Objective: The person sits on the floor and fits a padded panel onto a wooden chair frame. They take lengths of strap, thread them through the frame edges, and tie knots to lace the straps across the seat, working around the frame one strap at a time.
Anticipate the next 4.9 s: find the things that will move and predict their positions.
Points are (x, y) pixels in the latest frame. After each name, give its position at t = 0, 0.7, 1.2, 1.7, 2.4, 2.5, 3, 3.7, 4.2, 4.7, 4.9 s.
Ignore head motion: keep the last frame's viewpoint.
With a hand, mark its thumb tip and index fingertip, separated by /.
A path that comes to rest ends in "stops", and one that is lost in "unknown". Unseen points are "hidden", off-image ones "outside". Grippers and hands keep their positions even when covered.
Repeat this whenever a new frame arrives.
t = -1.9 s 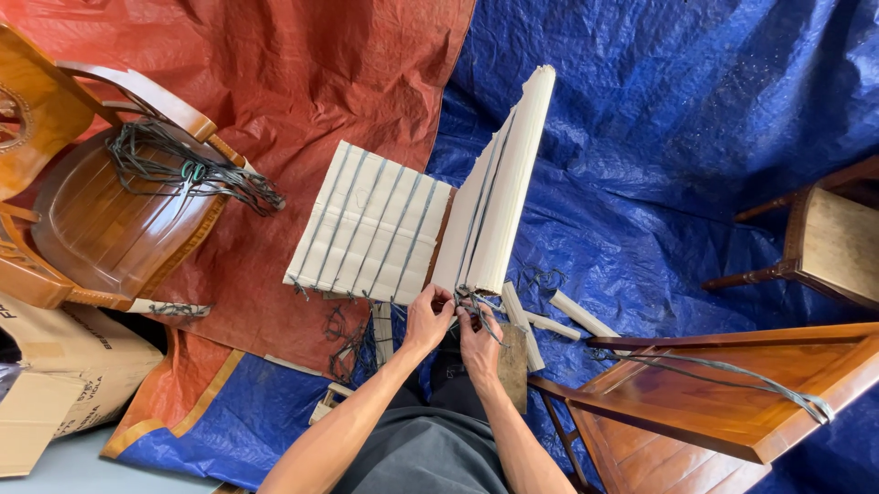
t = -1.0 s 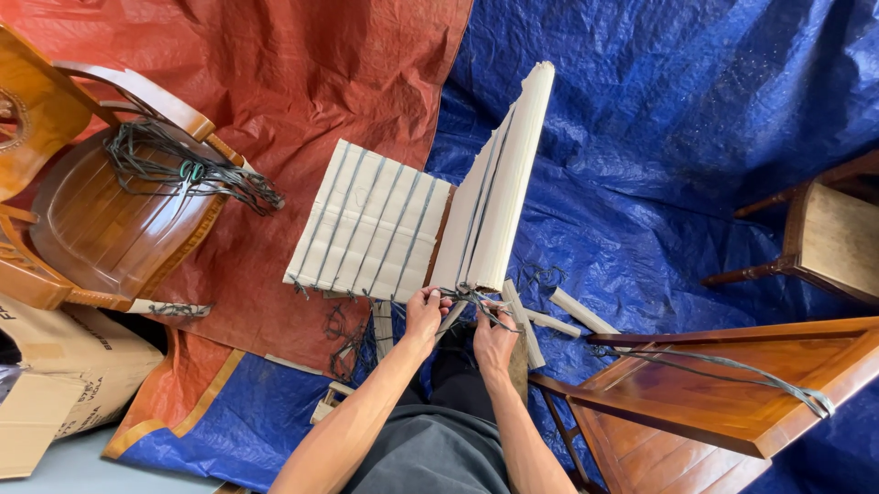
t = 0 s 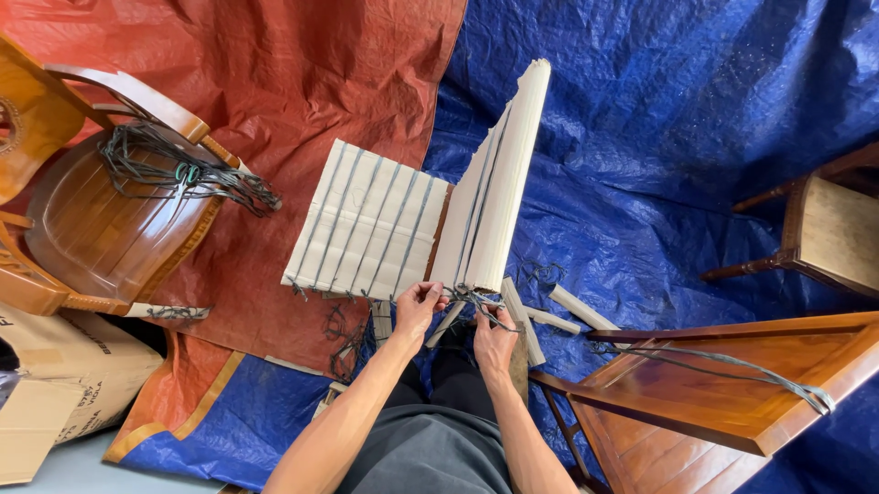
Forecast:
grey plastic strap: (749, 368) (749, 368) (749, 368) (749, 368) (749, 368) (753, 391) (736, 361) (752, 361) (574, 393) (456, 338) (450, 340)
left hand: (438, 284)/(442, 287) (431, 279)/(434, 279) (431, 285)/(434, 280) (431, 291)/(435, 287) (398, 366)/(402, 365) (405, 363)/(408, 362) (427, 351)/(430, 349) (431, 350)/(434, 348) (473, 338)/(488, 346) (439, 362)/(444, 364) (432, 355)/(436, 357)
right hand: (481, 305)/(479, 304) (487, 304)/(487, 312) (490, 305)/(490, 311) (503, 310)/(502, 312) (792, 424)/(807, 418) (798, 434)/(822, 420) (770, 398)/(773, 398) (781, 400)/(784, 412) (500, 341)/(497, 348) (459, 356)/(450, 365) (453, 357)/(449, 373)

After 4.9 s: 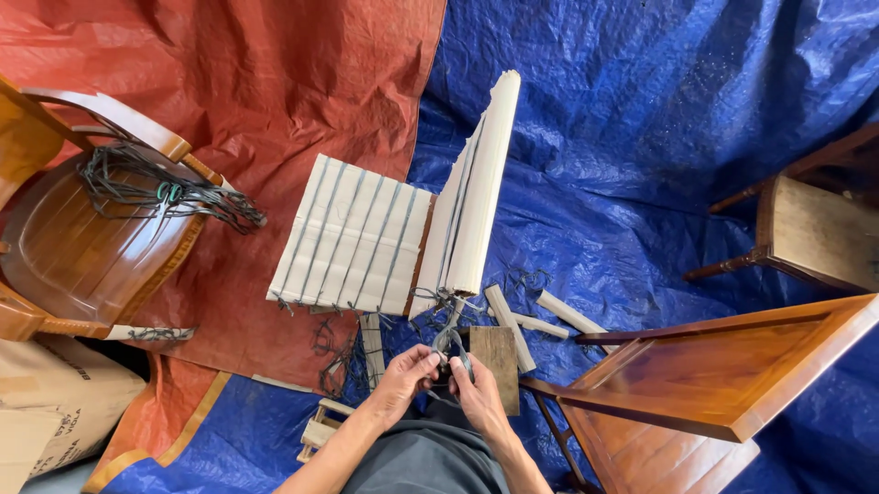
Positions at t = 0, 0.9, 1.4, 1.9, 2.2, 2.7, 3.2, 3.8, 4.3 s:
grey plastic strap: (450, 343) (437, 331) (404, 298) (428, 297) (441, 330) (449, 348) (452, 354) (449, 364) (446, 364)
left hand: (433, 357)/(438, 359) (333, 286)/(350, 287) (248, 265)/(265, 253) (281, 307)/(289, 303) (367, 315)/(377, 308) (446, 357)/(440, 351) (436, 357)/(423, 364) stops
right hand: (454, 359)/(451, 374) (508, 344)/(501, 362) (538, 334)/(530, 350) (539, 318)/(523, 317) (492, 326)/(476, 326) (459, 342)/(447, 342) (478, 330)/(465, 330) (494, 328)/(475, 323) (457, 346)/(464, 308)

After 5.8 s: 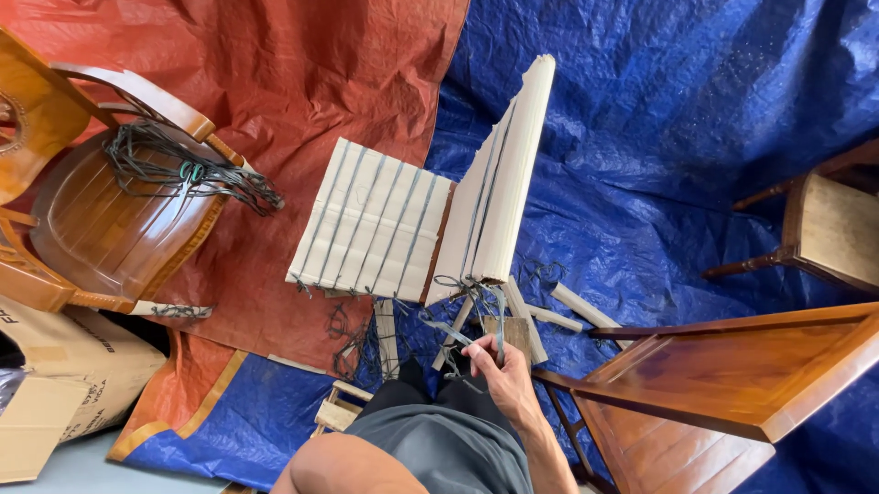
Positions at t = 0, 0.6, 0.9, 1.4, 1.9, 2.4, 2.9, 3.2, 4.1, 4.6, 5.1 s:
grey plastic strap: (463, 339) (466, 339) (462, 333) (473, 350) (485, 340) (537, 233) (543, 100) (510, 172) (488, 252) (457, 287) (457, 304)
right hand: (473, 349)/(466, 355) (473, 346)/(467, 352) (486, 350)/(488, 344) (485, 347)/(479, 361) (520, 356)/(517, 365) (623, 283)/(620, 284) (580, 137)/(578, 142) (518, 192)/(516, 198) (488, 257)/(483, 264) (470, 295)/(464, 301) (449, 318)/(445, 325)

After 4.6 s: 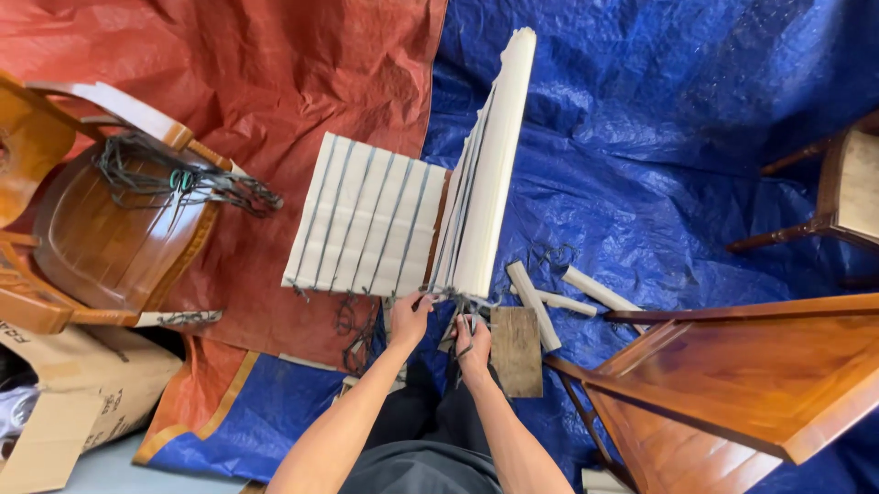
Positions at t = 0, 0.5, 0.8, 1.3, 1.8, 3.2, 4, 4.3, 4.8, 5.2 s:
grey plastic strap: (446, 307) (446, 327) (447, 336) (439, 314) (433, 303) (436, 298) (454, 335) (465, 342) (465, 302) (468, 309)
grey plastic strap: hidden hidden hidden hidden (493, 459) hidden (480, 369) (469, 340) stops
left hand: (429, 294)/(432, 295) (442, 316)/(445, 320) (442, 316)/(449, 317) (432, 309)/(443, 319) (422, 304)/(426, 319) (435, 322)/(428, 320) (467, 383)/(457, 379) (447, 376)/(447, 369) (465, 301)/(461, 291) (466, 307)/(475, 302)
right hand: (461, 314)/(456, 319) (437, 343)/(434, 350) (432, 351)/(431, 359) (433, 357)/(429, 362) (528, 410)/(526, 407) (469, 293)/(462, 294) (465, 315)/(460, 318) (468, 317)/(462, 315) (471, 310)/(463, 313) (470, 317)/(475, 323)

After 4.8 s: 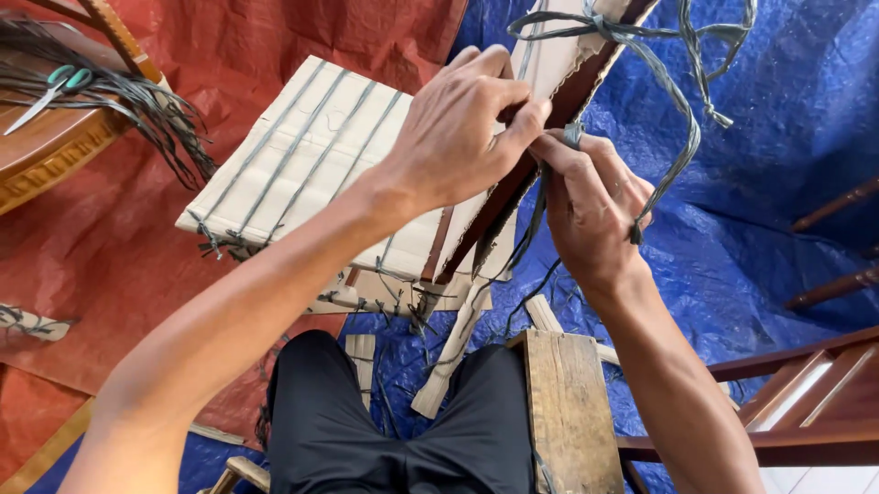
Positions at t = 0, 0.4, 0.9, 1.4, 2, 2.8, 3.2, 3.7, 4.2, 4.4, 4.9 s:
grey plastic strap: (538, 126) (552, 129) (551, 89) (554, 96) (570, 79) (569, 94) (561, 89) (562, 97) (554, 79) stops
grey plastic strap: (529, 233) (544, 229) (567, 196) (556, 167) (562, 191) (542, 175) (545, 184) (555, 180) (574, 190) (577, 196) (592, 199)
left hand: (541, 118)/(521, 123) (548, 117)/(557, 137) (481, 65)/(491, 79) (514, 139)/(509, 131) (588, 88)/(578, 64) (560, 89)/(538, 83) (555, 74)/(556, 89) (569, 71)/(559, 91) (523, 38)/(527, 53) (505, 36)/(510, 56) (468, 198)/(463, 163)
right hand: (549, 152)/(540, 135) (557, 142)/(571, 151) (597, 130)/(606, 109) (585, 99)/(609, 101) (552, 104)/(577, 112) (573, 95)/(584, 92) (559, 99)/(576, 101) (565, 95)/(583, 99) (599, 113)/(608, 125) (599, 120)/(609, 131) (630, 199)/(624, 192)

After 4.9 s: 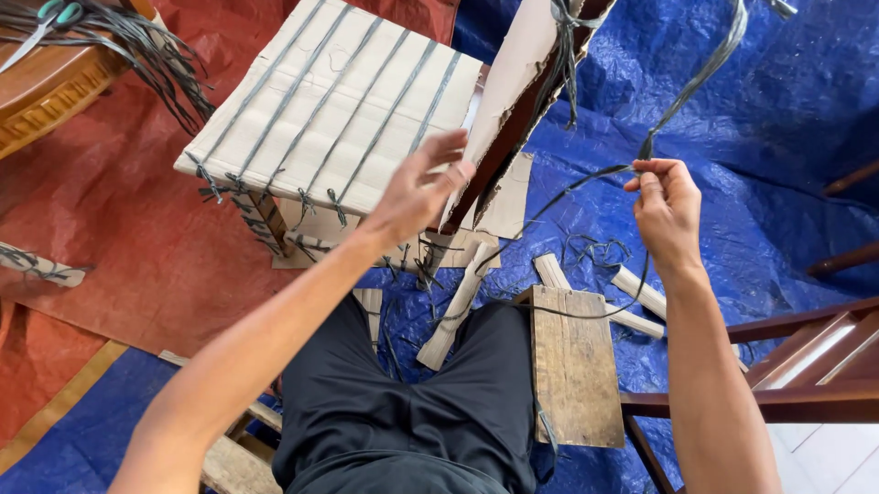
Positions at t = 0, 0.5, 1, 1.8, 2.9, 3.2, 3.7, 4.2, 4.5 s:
grey plastic strap: (604, 173) (553, 163) (529, 280) (506, 76) (570, 126) (542, 147) (489, 161) (469, 142) (472, 143)
left hand: (470, 168)/(466, 132) (484, 194)/(482, 150) (509, 234)/(510, 176) (565, 20)/outside (455, 136)/(456, 134) (458, 138)/(461, 131) (475, 165)/(472, 156) (492, 170)/(479, 159) (451, 111)/(448, 118)
right hand: (644, 173)/(638, 165) (575, 179)/(565, 168) (598, 146)/(606, 131) (603, 134)/(609, 117) (571, 182)/(573, 150) (543, 203)/(538, 169) (505, 155)/(501, 141) (490, 156)/(483, 122) (490, 139)/(482, 128)

